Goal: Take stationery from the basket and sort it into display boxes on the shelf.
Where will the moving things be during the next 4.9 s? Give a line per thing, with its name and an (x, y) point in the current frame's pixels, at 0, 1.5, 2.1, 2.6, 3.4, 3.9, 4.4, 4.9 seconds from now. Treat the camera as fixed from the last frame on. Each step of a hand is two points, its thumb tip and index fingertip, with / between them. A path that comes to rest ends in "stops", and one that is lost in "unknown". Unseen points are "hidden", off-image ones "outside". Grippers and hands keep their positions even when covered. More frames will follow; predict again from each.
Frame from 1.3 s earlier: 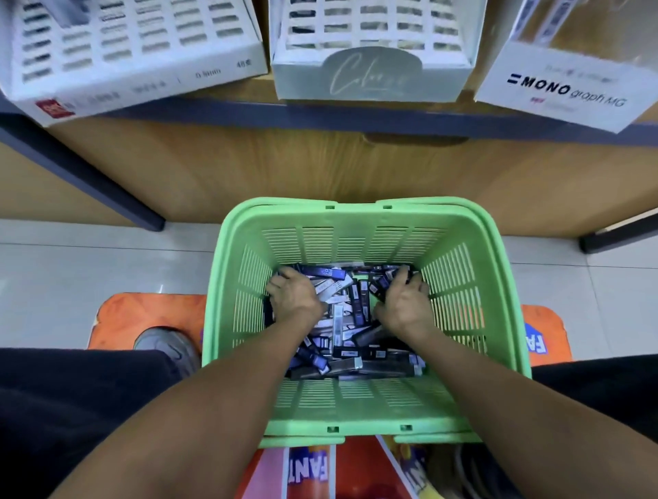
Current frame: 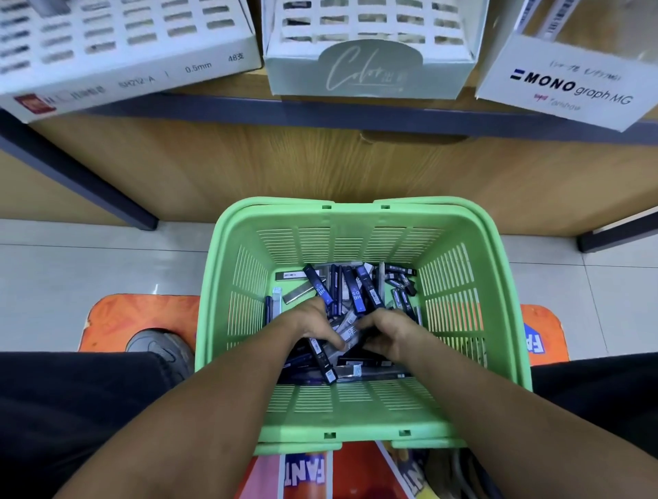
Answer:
bunch of pencil lead cases: (344, 331) (321, 299) (319, 292) (314, 287) (320, 265) (301, 138) outside outside
dark lead case with blue cap: hidden hidden hidden hidden hidden (349, 140) outside outside
left hand: (345, 345)/(324, 311) (335, 286)/(325, 277) (331, 280)/(324, 274) (324, 272)/(320, 266) (355, 263)/(353, 242) (369, 117)/(377, 100) outside outside
right hand: (356, 330)/(361, 322) (337, 309)/(335, 288) (350, 290)/(335, 282) (337, 283)/(331, 303) (332, 238)/(338, 239) (369, 64)/(353, 77) outside outside

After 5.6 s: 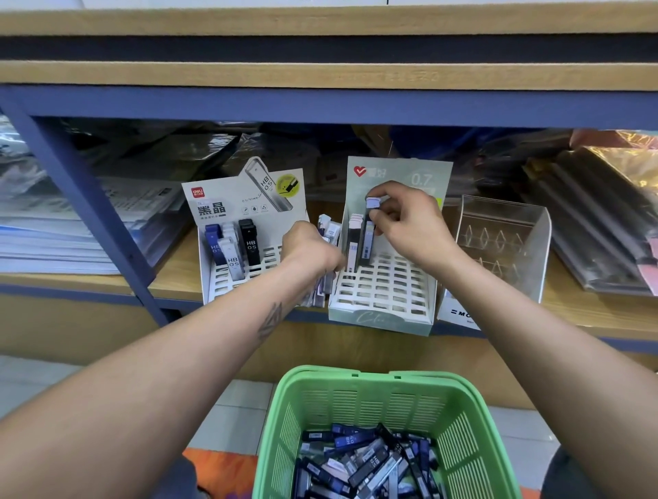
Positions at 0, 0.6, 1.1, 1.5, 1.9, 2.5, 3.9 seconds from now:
bunch of pencil lead cases: (323, 262) (325, 261) (324, 260) (323, 253) (342, 262) (341, 255) (404, 261)
small pale blue MONO lead case: hidden hidden hidden hidden (363, 263) (365, 261) (454, 259)
left hand: (342, 264)/(325, 251) (341, 260)/(325, 251) (343, 261)/(325, 250) (349, 256)/(340, 240) (375, 263)/(379, 252) (370, 259)/(377, 246) (433, 258)/(426, 254)
right hand: (374, 212)/(368, 199) (373, 213)/(366, 202) (375, 218)/(371, 210) (377, 208)/(368, 200) (369, 236)/(364, 231) (372, 233)/(372, 235) (473, 270)/(468, 256)

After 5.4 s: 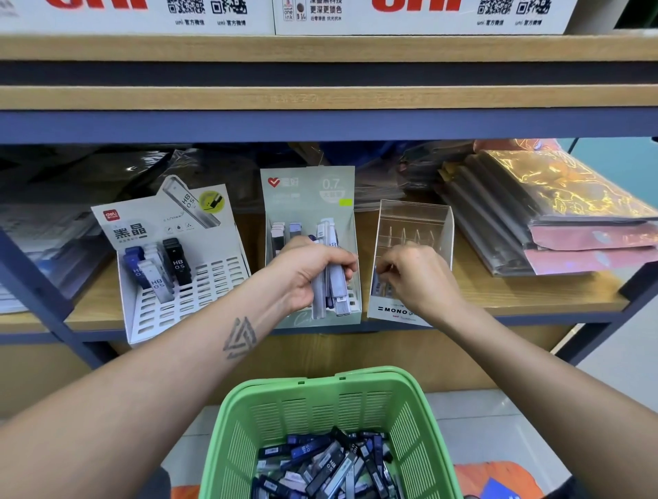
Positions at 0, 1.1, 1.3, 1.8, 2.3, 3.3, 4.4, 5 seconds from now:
bunch of pencil lead cases: (329, 268) (291, 261) (289, 262) (270, 250) (251, 237) (233, 267) (250, 277) (241, 265)
dark lead case with pale pink cap: hidden (318, 258) (316, 257) (313, 239) (321, 236) (278, 253) (277, 260) (276, 258)
left hand: (355, 263)/(349, 257) (312, 255)/(309, 249) (308, 253)/(299, 242) (294, 242)/(285, 235) (274, 235)/(260, 227) (258, 270)/(243, 258) (271, 278)/(256, 265) (267, 270)/(257, 257)
right hand: (387, 269)/(379, 270) (333, 279)/(327, 251) (333, 275)/(325, 258) (332, 263)/(325, 261) (318, 274)/(320, 193) (283, 229)/(274, 218) (281, 235)/(273, 225) (287, 232)/(277, 214)

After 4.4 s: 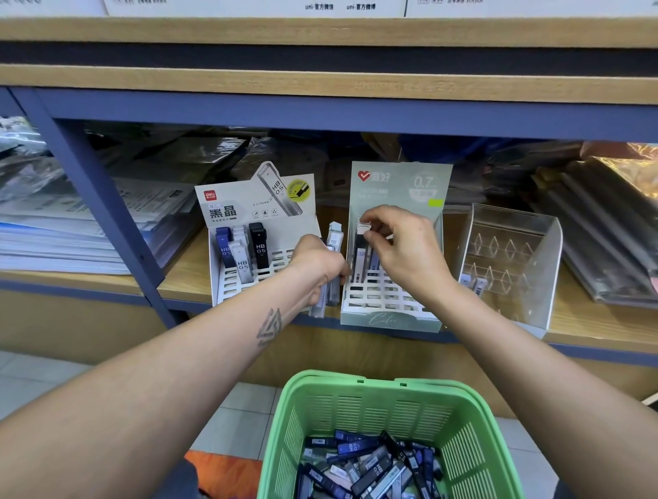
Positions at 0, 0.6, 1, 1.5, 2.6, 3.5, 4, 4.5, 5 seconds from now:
bunch of pencil lead cases: (329, 270) (326, 257) (347, 274) (323, 258) (330, 272) (345, 257) (356, 266) (334, 269) (237, 244)
dark lead case with pale green cap: hidden hidden (371, 263) (401, 240) (394, 242) stops
translucent white HB lead case: hidden hidden hidden hidden hidden hidden (380, 274) (389, 247) (292, 254)
left hand: (351, 274)/(335, 258) (352, 266)/(341, 251) (380, 277)/(389, 264) (346, 254)/(350, 254) (338, 273)/(338, 265) (373, 257)/(380, 249) (383, 274)/(400, 260) (366, 269)/(373, 267) (270, 236)/(267, 232)
right hand: (369, 232)/(362, 220) (377, 229)/(368, 210) (376, 223)/(374, 224) (422, 209)/(425, 203) (400, 219)/(400, 213) (395, 219)/(385, 214) (395, 251)/(382, 237) (410, 215)/(403, 204) (301, 267)/(296, 245)

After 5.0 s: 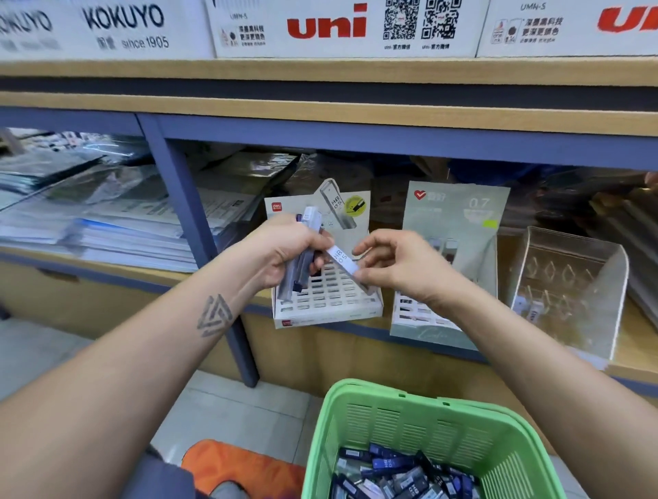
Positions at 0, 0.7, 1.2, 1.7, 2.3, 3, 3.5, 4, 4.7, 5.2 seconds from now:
bunch of pencil lead cases: (300, 253) (238, 264) (246, 267) (252, 267) (282, 290) (280, 286) (253, 283) (258, 284) (260, 277) (259, 273)
translucent white HB lead case: (349, 265) (305, 271) (296, 274) (297, 277) hidden hidden (292, 275) hidden hidden hidden
translucent white HB lead case: hidden hidden hidden hidden (291, 277) (336, 261) (330, 259) (297, 277) (293, 285) (293, 285)
blue HB lead case: hidden hidden hidden hidden hidden (271, 297) (234, 291) (244, 287) (243, 276) (274, 264)
left hand: (330, 247)/(328, 244) (264, 251)/(258, 254) (269, 256)/(273, 256) (275, 256)/(278, 255) (320, 280)/(317, 277) (316, 274)/(321, 286) (276, 268)/(274, 267) (275, 269)/(281, 271) (278, 250)/(288, 250) (277, 248)/(286, 247)
right hand: (358, 278)/(354, 257) (306, 256)/(304, 246) (296, 259)/(294, 250) (301, 264)/(296, 258) (303, 250)/(301, 253) (357, 238)/(356, 234) (336, 240)/(335, 234) (303, 259)/(301, 251) (287, 255)/(293, 257) (305, 282)/(306, 258)

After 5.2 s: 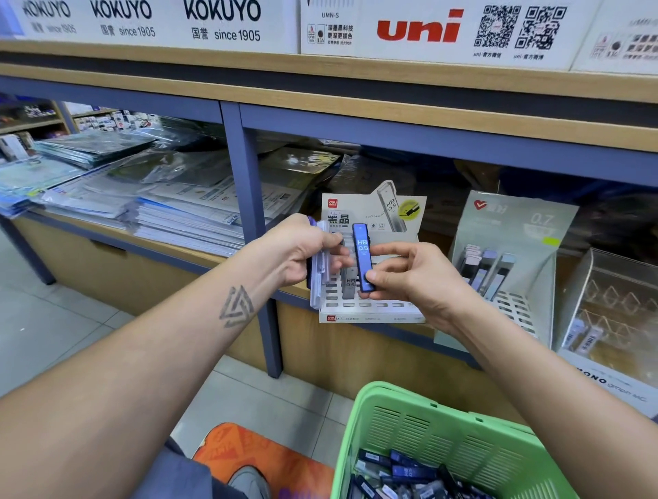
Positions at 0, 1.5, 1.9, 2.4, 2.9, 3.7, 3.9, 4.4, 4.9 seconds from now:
bunch of pencil lead cases: (318, 265) (299, 263) (300, 263) (308, 260) (310, 253) (319, 251) (317, 249) (320, 265) (316, 263)
blue HB lead case: (363, 257) (315, 252) (315, 256) (320, 250) stops
translucent white HB lead case: hidden hidden hidden hidden (321, 263) (351, 260) (347, 250) (350, 279) (349, 285)
left hand: (338, 243)/(346, 243) (312, 241)/(313, 244) (314, 241)/(317, 245) (319, 233)/(326, 237) (312, 198)/(316, 219) (356, 247)/(349, 242) (350, 241)/(351, 240) (328, 253)/(344, 249) (322, 249)/(333, 251)
right hand: (366, 279)/(367, 256) (333, 237)/(328, 233) (336, 241)/(327, 241) (327, 232)/(336, 233) (327, 294)/(335, 282) (364, 230)/(355, 216) (363, 231)/(354, 219) (356, 263)/(360, 256) (352, 266)/(350, 264)

